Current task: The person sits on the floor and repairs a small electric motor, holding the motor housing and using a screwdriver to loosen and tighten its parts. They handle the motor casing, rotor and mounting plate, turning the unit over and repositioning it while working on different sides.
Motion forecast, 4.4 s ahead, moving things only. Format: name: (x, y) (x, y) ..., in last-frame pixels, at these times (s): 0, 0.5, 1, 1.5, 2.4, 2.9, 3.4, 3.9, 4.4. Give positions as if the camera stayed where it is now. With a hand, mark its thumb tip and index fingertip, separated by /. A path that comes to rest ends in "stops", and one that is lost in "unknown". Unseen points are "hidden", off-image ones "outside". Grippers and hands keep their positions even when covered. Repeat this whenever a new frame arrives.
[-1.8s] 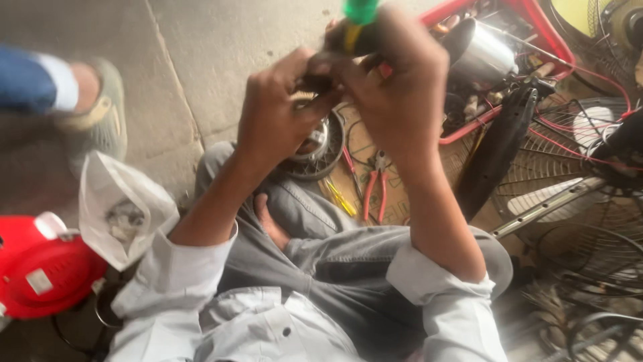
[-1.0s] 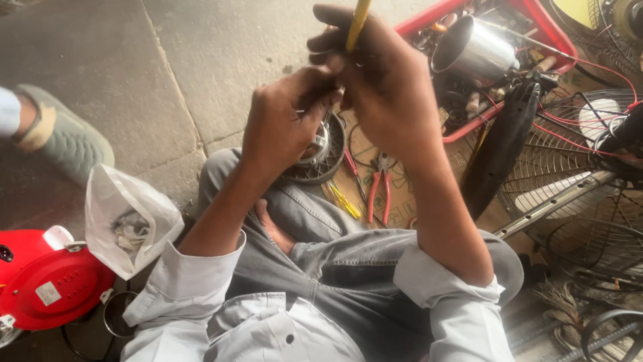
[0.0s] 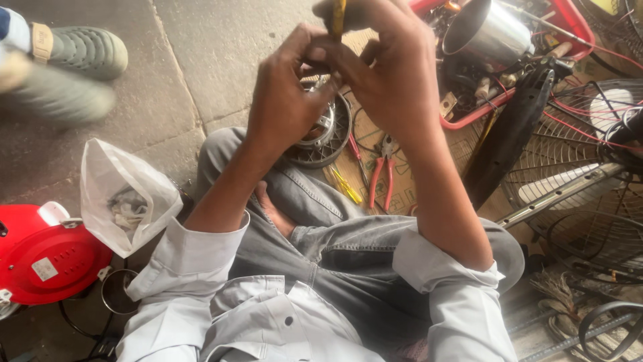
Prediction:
green-handled screwdriver with yellow shaft: (339, 18) (359, 11) (340, 17) (343, 14) (341, 20) (348, 21) (333, 9) (336, 21) (353, 11)
small metal electric motor: (318, 119) (319, 119) (321, 100) (319, 119) stops
left hand: (352, 76)/(334, 47) (350, 78)/(343, 43) (353, 80)/(340, 48) (344, 73)/(338, 58) (348, 74)/(336, 62) (352, 85)/(339, 54) (328, 83)/(332, 82) (339, 78)/(337, 69) (346, 78)/(344, 58)
right hand: (325, 43)/(332, 15) (338, 33)/(339, 9) (333, 36)/(348, 3) (327, 43)/(331, 9) (337, 52)/(335, 21) (325, 44)/(327, 19) (320, 47)/(328, 17) (330, 49)/(323, 26) (324, 59)/(340, 20)

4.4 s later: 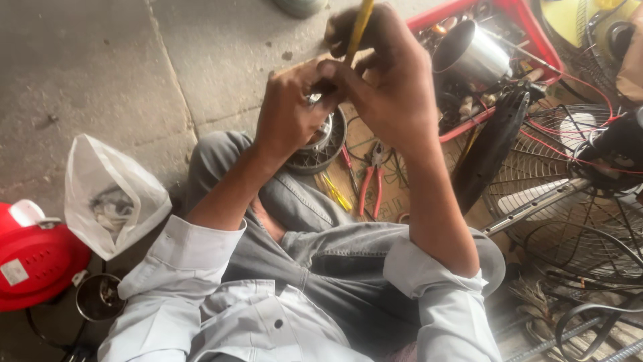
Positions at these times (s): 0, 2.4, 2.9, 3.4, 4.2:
green-handled screwdriver with yellow shaft: (360, 26) hidden outside outside outside
left hand: (346, 88)/(344, 69) (348, 134)/(328, 82) (348, 134)/(328, 83) (348, 134)/(326, 85) (330, 146)/(299, 88)

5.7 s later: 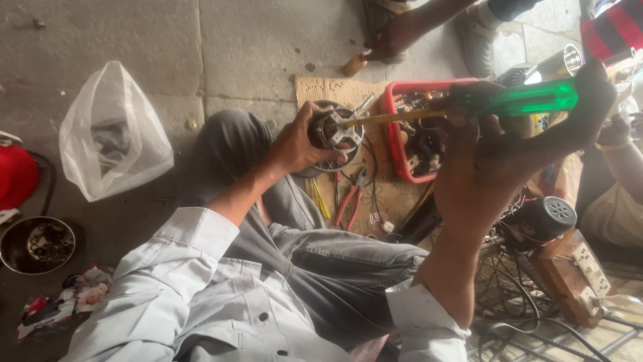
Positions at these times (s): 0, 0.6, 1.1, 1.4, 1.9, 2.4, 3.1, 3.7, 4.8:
green-handled screwdriver with yellow shaft: (487, 105) (452, 112) (411, 61) (426, 65) (414, 52) (408, 59) (428, 99) (433, 226) (290, 197)
left hand: (345, 158)/(327, 115) (345, 160)/(327, 115) (349, 159)/(329, 110) (350, 159)/(332, 108) (349, 159)/(332, 107) (350, 158)/(333, 104) (312, 169)/(297, 133) (139, 199)/(150, 182) (211, 212)/(210, 209)
right hand: (459, 135)/(569, 102) (437, 125)/(540, 76) (421, 60)/outside (415, 50)/(473, 4) (397, 56)/outside (389, 76)/(471, 10) (466, 103)/(499, 92) (479, 174)/(471, 183) (273, 204)/(274, 183)

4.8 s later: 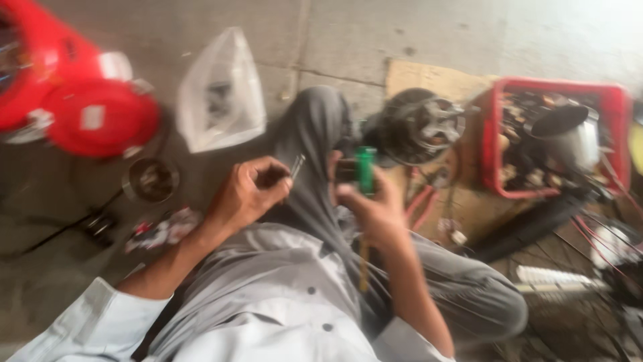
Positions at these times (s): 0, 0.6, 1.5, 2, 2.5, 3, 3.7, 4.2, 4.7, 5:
green-handled screwdriver with yellow shaft: (366, 186) (491, 213) (435, 191) (436, 171) (440, 172) (432, 188) (433, 196) (441, 189) outside outside
long thin metal bolt: (296, 167) (341, 172) (363, 103) hidden hidden hidden hidden hidden hidden hidden
left hand: (288, 185)/(287, 181) (335, 185)/(335, 180) (353, 121)/(352, 114) (382, 97)/(375, 96) (434, 92)/(429, 84) (427, 87)/(430, 92) (408, 102)/(420, 95) (447, 106)/(446, 107) (430, 105)/(440, 110) (431, 104)/(450, 100)
right hand: (348, 189)/(352, 168) (457, 193)/(475, 183) (425, 176)/(430, 164) (426, 159)/(435, 155) (428, 164)/(437, 153) (427, 180)/(432, 156) (426, 180)/(430, 162) (430, 177)/(438, 159) outside outside

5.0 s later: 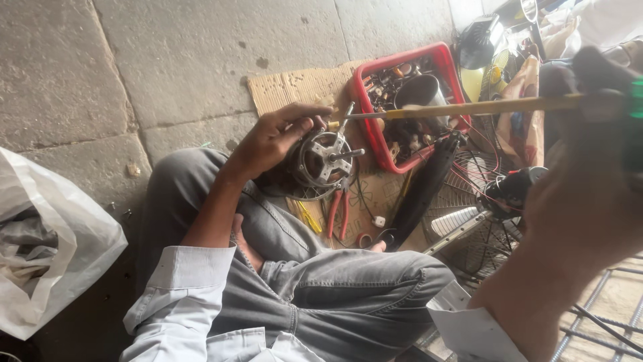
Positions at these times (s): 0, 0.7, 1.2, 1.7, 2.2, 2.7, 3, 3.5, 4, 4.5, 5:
green-handled screwdriver with yellow shaft: (532, 105) (487, 101) (476, 89) (479, 81) (479, 61) (477, 74) (471, 76) (527, 104) (481, 128) (496, 136) (389, 205)
small metal electric motor: (325, 158) (325, 158) (325, 159) (325, 159) (327, 163) (327, 163) (327, 163) (309, 155) (220, 103) (235, 107) (323, 156)
left hand: (311, 127)/(328, 117) (318, 137)/(335, 127) (318, 136)/(334, 126) (317, 136)/(331, 128) (372, 129)/(369, 107) (367, 128)/(362, 109) (341, 160)/(343, 102) (323, 189)/(304, 136) (158, 96)/(226, 82) (205, 104)/(237, 87) (313, 121)/(313, 124)
right hand: (551, 122)/(603, 99) (505, 97)/(544, 66) (491, 78)/(532, 54) (518, 77)/(536, 63) (542, 76)/(543, 43) (535, 89)/(540, 57) (522, 91)/(533, 59) (576, 175)/(589, 162) (530, 203)/(528, 196) (551, 203)/(549, 196) (343, 201)/(378, 150)

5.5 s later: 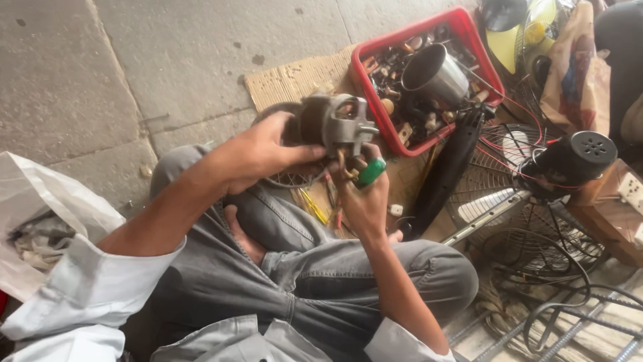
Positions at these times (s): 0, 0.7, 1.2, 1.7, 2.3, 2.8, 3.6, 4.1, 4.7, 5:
green-handled screwdriver with yellow shaft: (369, 174) (351, 193) (332, 206) (340, 204) (347, 186) (350, 182) (387, 169) (401, 204) (443, 193) (446, 190)
small metal electric motor: (332, 123) (307, 147) (294, 160) (302, 156) (303, 143) (297, 141) (300, 140) (300, 140) (298, 147) (293, 143)
long thin metal bolt: (148, 116) (148, 116) (148, 116) (148, 116) (148, 116) (148, 116) (243, 139) (339, 163) (416, 147) (419, 140)
left hand: (320, 153)/(316, 134) (287, 183)/(294, 142) (272, 196)/(277, 151) (282, 192)/(286, 155) (297, 183)/(296, 161) (292, 180)/(283, 159) (173, 118)/(168, 108) (313, 159)/(316, 151) (313, 197)/(279, 126) (314, 163)/(284, 113)
right hand: (331, 170)/(342, 150) (322, 186)/(336, 157) (314, 197)/(328, 160) (318, 195)/(332, 159) (330, 189)/(331, 153) (322, 180)/(333, 149) (355, 162)/(355, 144) (356, 184)/(364, 160) (421, 160)/(442, 162) (425, 152)/(444, 159)

